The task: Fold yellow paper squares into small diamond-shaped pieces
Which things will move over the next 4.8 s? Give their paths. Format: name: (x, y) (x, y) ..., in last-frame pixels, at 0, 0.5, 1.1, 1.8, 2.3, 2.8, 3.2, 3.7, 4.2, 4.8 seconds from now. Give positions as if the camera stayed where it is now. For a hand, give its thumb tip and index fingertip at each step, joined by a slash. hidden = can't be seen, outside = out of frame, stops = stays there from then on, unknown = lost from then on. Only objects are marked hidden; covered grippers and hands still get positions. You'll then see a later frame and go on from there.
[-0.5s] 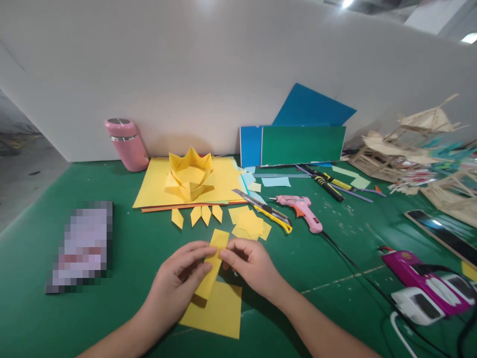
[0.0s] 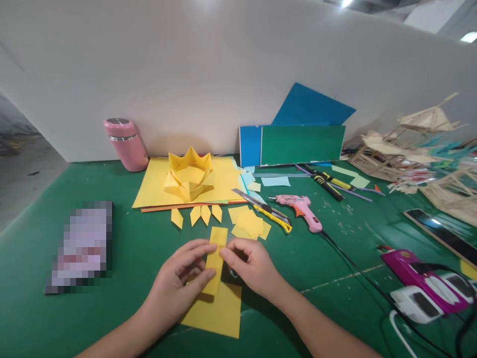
folded yellow paper piece: (214, 261) (211, 261) (213, 261) (192, 239) (205, 256) (218, 258) (217, 254) (213, 255) stops
flat yellow paper square: (213, 308) (213, 308) (213, 308) (211, 315) (212, 327) stops
left hand: (213, 268)/(219, 252) (211, 266)/(218, 242) (212, 270)/(218, 243) (201, 252)/(195, 224) (200, 269)/(204, 249) (208, 261)/(200, 245) (197, 267)/(208, 254) (199, 260)/(210, 260) (199, 264)/(208, 264) (201, 268)/(211, 265)
right hand: (218, 250)/(231, 265) (215, 260)/(224, 274) (219, 256)/(228, 270) (204, 311)/(202, 312) (221, 261)/(204, 252) (231, 248)/(218, 261) (230, 249)/(217, 260) (212, 271)/(212, 272) (206, 283)/(216, 288) (214, 275)/(220, 281)

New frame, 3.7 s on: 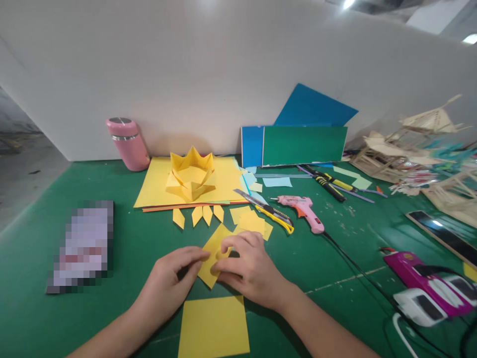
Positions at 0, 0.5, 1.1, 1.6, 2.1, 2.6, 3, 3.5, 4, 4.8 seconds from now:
folded yellow paper piece: (215, 256) (215, 259) (218, 257) (218, 257) (219, 257) (219, 257) (219, 257) (222, 268) (229, 276) (240, 289)
left hand: (201, 260)/(212, 260) (202, 264)/(210, 265) (203, 268)/(213, 265) (200, 268)/(212, 264) (201, 268)/(212, 264) (200, 268)/(212, 263) (201, 269)/(213, 265) (203, 269)/(215, 273) (184, 293)/(219, 282) (180, 305)/(221, 286)
right hand: (214, 272)/(214, 273) (209, 283)/(218, 289) (216, 275)/(223, 281) (214, 282)/(211, 280) (215, 281)/(210, 279) (214, 281)/(210, 279) (214, 286)/(208, 282) (222, 266)/(223, 267) (228, 266)/(211, 251) (226, 266)/(215, 259)

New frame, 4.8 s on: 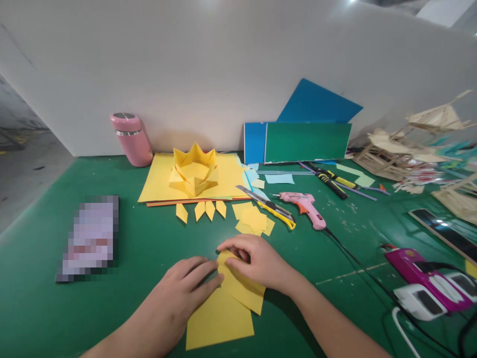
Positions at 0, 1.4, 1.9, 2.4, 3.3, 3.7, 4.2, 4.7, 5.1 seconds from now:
left hand: (183, 295)/(222, 278) (206, 280)/(219, 269) (207, 283)/(220, 269) (213, 288)/(223, 263) stops
right hand: (227, 259)/(217, 253) (226, 252)/(221, 262) (227, 253)/(222, 261) (227, 253)/(221, 262) (227, 257)/(222, 263) (227, 255)/(218, 258) (237, 247)/(235, 257) (221, 257)/(225, 252) (227, 257)/(228, 259)

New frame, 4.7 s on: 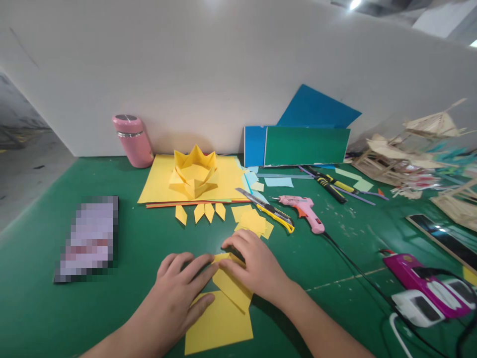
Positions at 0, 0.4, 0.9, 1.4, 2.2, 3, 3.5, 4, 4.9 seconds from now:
right hand: (220, 260)/(224, 255) (226, 260)/(226, 261) (226, 259)/(226, 263) (222, 262)/(222, 270) (225, 263)/(224, 270) (226, 263)/(224, 270) (227, 264)/(229, 272) (227, 264)/(228, 272) (235, 265)/(243, 276)

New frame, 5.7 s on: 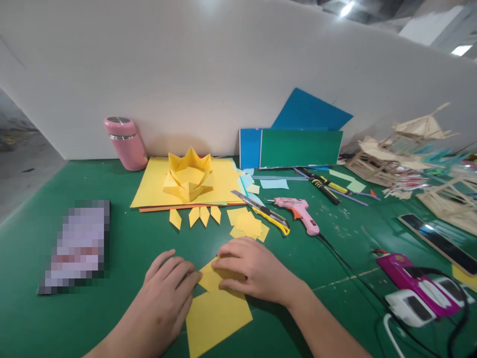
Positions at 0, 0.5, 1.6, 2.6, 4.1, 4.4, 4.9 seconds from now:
folded yellow paper piece: (218, 273) (216, 265) (216, 265) (214, 265) (215, 265) (216, 264) (211, 264)
flat yellow paper square: (216, 317) (215, 302) (219, 307) (219, 306) (219, 306) (219, 306) (225, 296)
left hand: (189, 283)/(204, 284) (185, 284)/(211, 278) (197, 289)/(207, 298) (202, 286)/(200, 298) (193, 294)/(212, 301) (191, 293)/(210, 300) (206, 318)/(222, 296)
right hand: (216, 288)/(212, 269) (214, 283)/(215, 283) (213, 282)/(218, 287) (210, 272)/(222, 278) (207, 278)/(215, 272) (225, 256)/(230, 259) (229, 245)/(221, 241)

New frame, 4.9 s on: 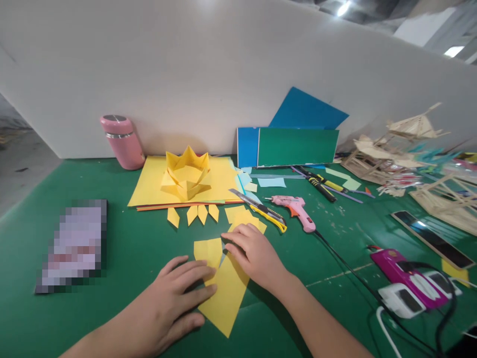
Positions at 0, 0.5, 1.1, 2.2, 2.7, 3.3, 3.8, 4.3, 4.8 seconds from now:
folded yellow paper piece: (209, 262) (213, 267) (215, 274) stops
flat yellow paper square: (224, 292) (235, 300) stops
left hand: (205, 315)/(221, 293) (212, 331)/(228, 294) (214, 341)/(226, 295) (214, 341)/(227, 294) (213, 339)/(227, 292) (214, 341)/(227, 293) (215, 339)/(226, 292) (213, 327)/(219, 267) (213, 324)/(215, 262)
right hand: (227, 243)/(219, 239) (219, 257)/(229, 260) (218, 253)/(221, 260) (217, 256)/(215, 264) (220, 258)/(214, 266) (221, 262)/(217, 272) (221, 263)/(215, 270) stops

